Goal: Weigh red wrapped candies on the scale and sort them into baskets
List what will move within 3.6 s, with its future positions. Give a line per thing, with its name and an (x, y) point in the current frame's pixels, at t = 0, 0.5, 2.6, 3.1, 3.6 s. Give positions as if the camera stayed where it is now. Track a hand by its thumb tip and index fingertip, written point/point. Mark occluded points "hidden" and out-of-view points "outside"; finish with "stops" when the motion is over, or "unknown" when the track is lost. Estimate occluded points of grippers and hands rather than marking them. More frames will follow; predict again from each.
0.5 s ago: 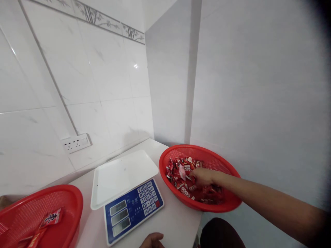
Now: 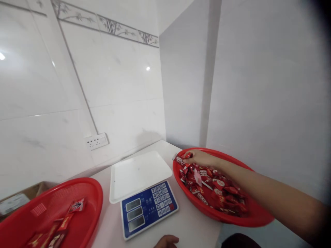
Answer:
handful of red wrapped candies: (182, 159) (151, 171) (145, 173) stops
handful of red wrapped candies: hidden hidden hidden (216, 193) (214, 171)
right hand: (183, 162)/(182, 163) (147, 166)/(150, 169) (213, 182)/(210, 179) (227, 205)/(207, 192) (216, 168)/(209, 158)

